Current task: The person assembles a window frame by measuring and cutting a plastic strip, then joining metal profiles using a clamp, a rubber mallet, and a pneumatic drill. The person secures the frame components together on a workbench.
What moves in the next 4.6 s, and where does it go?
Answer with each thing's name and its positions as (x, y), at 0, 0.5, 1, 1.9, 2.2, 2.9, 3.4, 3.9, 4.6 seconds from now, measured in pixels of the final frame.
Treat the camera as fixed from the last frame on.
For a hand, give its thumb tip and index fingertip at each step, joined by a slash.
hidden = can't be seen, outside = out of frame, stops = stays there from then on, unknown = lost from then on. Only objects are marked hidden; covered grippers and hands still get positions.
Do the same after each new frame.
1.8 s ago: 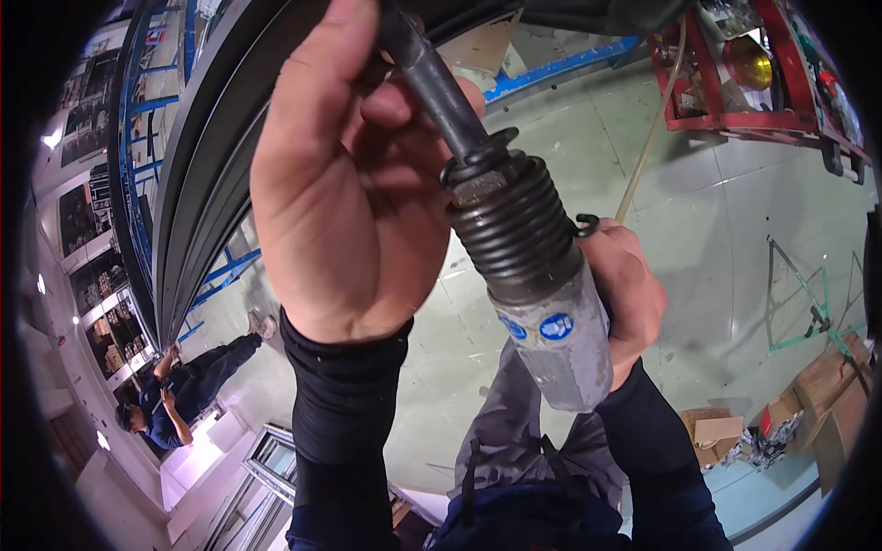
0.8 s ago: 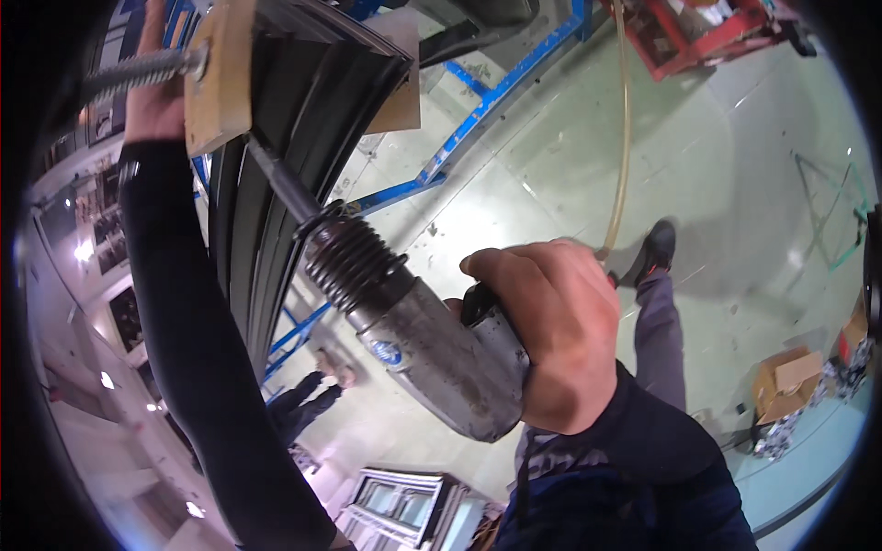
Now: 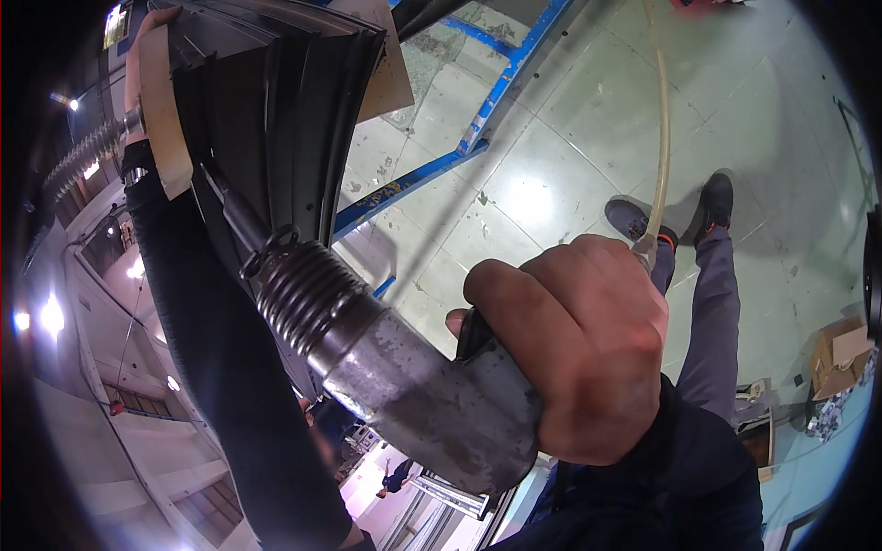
grey pneumatic hammer: (379, 365) (370, 371) (368, 373) (357, 376) (369, 382) (813, 458) hidden hidden hidden
left hand: (168, 23)/(186, 11) (171, 26)/(187, 13) (174, 27)/(187, 11) (178, 37)/(188, 11) (180, 42)/(183, 15) (133, 194)/(146, 185) unknown
right hand: (475, 328)/(490, 288) (467, 331)/(470, 293) (460, 323)/(458, 295) (448, 336)/(441, 309) (463, 345)/(453, 312) (822, 418)/(848, 370) unknown

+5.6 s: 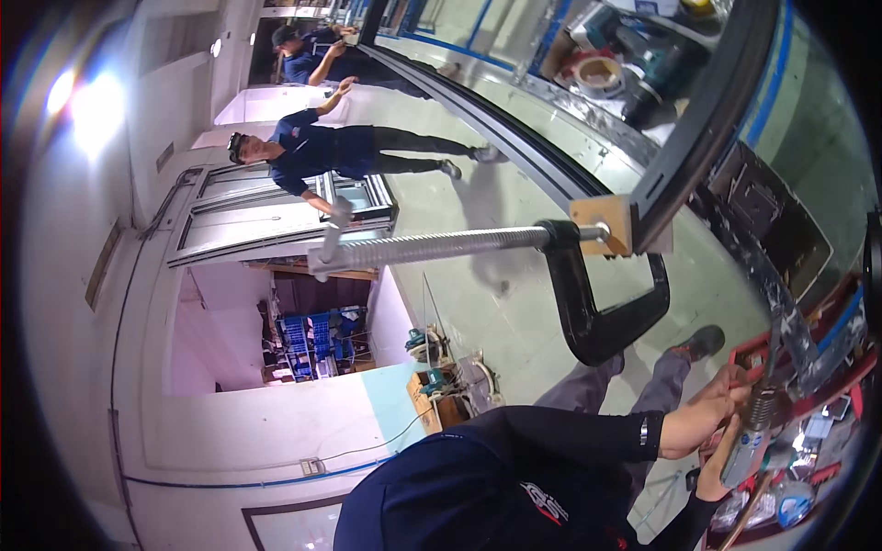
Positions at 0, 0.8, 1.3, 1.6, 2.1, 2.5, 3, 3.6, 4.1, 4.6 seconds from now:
grey pneumatic hammer: (751, 434) (716, 430) (736, 415) (724, 415) (720, 422) (746, 442) (755, 444) (699, 353) (693, 333) (694, 331)
left hand: (742, 402)/(753, 381) (729, 419)/(752, 401) (726, 411)/(744, 392) (721, 403)/(727, 394) (721, 383)/(724, 386) (715, 319)/(726, 311) (713, 336)/(719, 327) (604, 344)/(618, 337) (566, 201)/(570, 164) (565, 202)/(560, 176)
right hand: (735, 422)/(755, 411) (715, 424)/(729, 414) (730, 411)/(746, 404) (724, 411)/(746, 403) (720, 423)/(744, 405) (734, 445)/(759, 423) (733, 448)/(760, 427) (714, 386)/(726, 348) (702, 361)/(731, 307) (709, 353)/(721, 317)

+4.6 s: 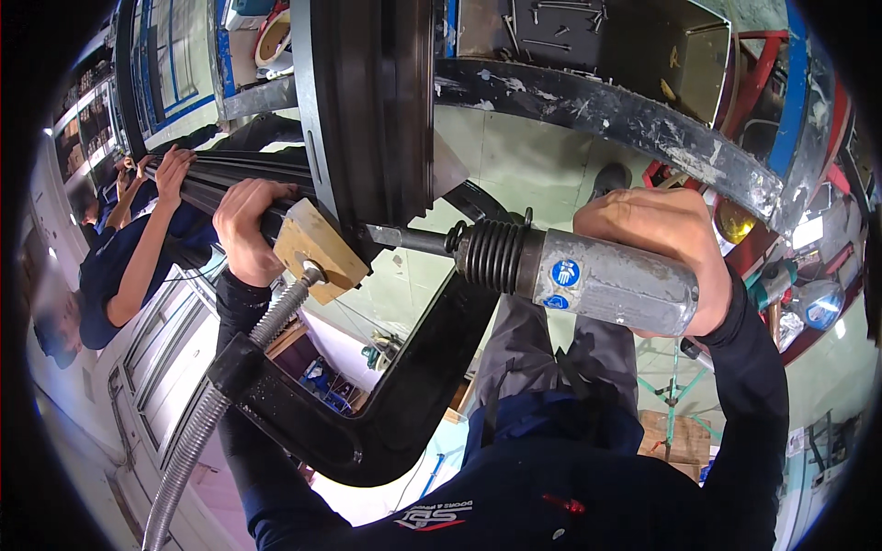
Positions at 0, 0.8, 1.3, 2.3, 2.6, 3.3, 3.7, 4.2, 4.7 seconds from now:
grey pneumatic hammer: (562, 271) (564, 246) (551, 281) (585, 291) (795, 290) (830, 310) stops
green-headed mallet with wooden handle: (782, 359) (782, 359) (782, 359) (782, 359) (782, 359) (773, 329) (784, 328) (558, 398) (546, 403)
left hand: (306, 221)/(284, 197) (304, 220)/(282, 198) (304, 221)/(279, 198) (289, 216)/(273, 201) (276, 236)/(256, 200) (298, 189)/(274, 169) (355, 240)/(238, 207) (402, 243)/(276, 229) (404, 238)/(284, 247)
right hand: (600, 310)/(591, 239) (609, 287)/(596, 208) (582, 288)/(583, 239) (610, 307)/(608, 252) (762, 340)/(765, 280) (769, 301)/(791, 285) (778, 324)/(787, 321) (572, 385)/(569, 385) (548, 393)/(552, 396)

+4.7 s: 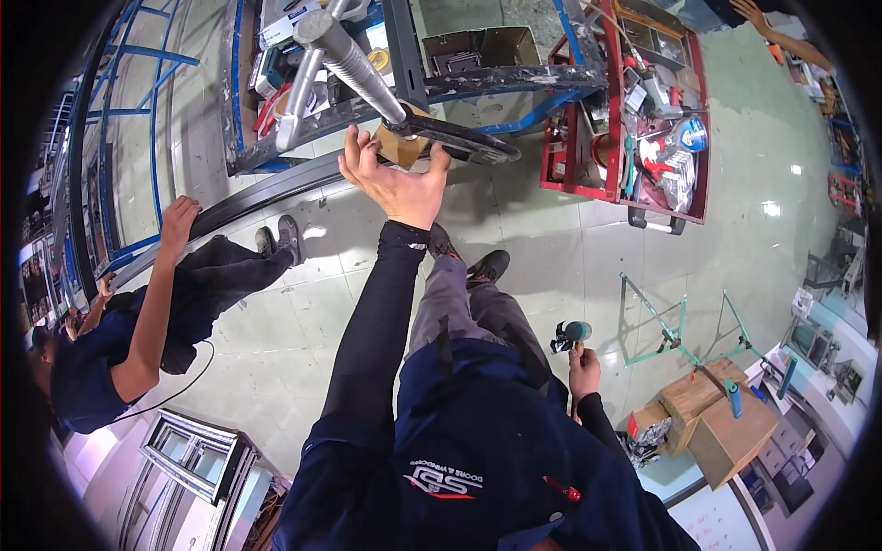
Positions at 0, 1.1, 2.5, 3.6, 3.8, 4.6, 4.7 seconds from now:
grey pneumatic hammer: (659, 96) (659, 96) (659, 96) (672, 89) (704, 83) (479, 284) (459, 271)
green-headed mallet with wooden handle: (576, 361) (419, 219) (566, 333) (659, 170) stops
left hand: (436, 146)/(376, 137) (431, 52)/(419, 53) (439, 58)/(429, 60) (314, 171)/(310, 174) (325, 172)/(320, 175) (379, 197)/(400, 193) (405, 195)/(427, 188)
right hand: (571, 351)/(576, 355) (414, 219)/(388, 217) (544, 323)/(575, 328) (674, 101)/(662, 102) (701, 96)/(695, 89) (471, 293)/(479, 277) (452, 282)/(463, 266)

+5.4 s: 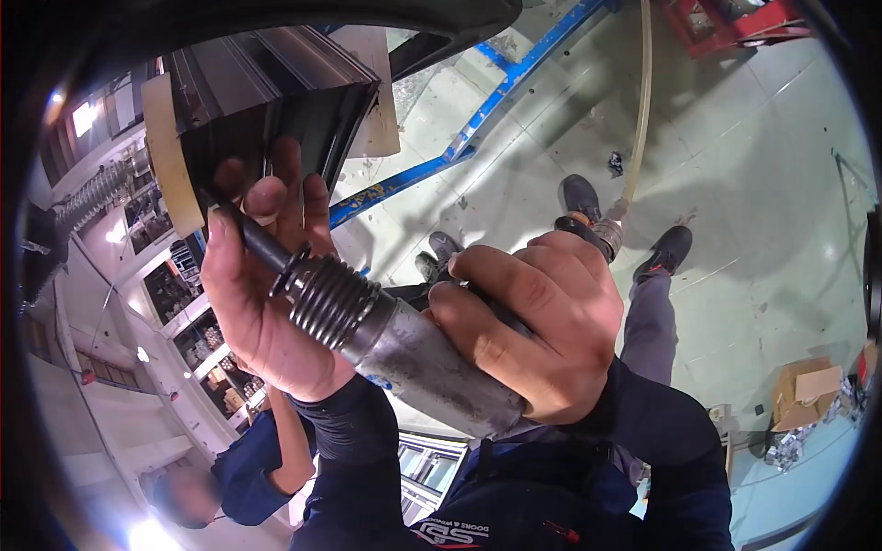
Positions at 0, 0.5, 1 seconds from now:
right hand: (466, 331)/(463, 306) (452, 322)/(452, 302) (442, 326)/(444, 307)

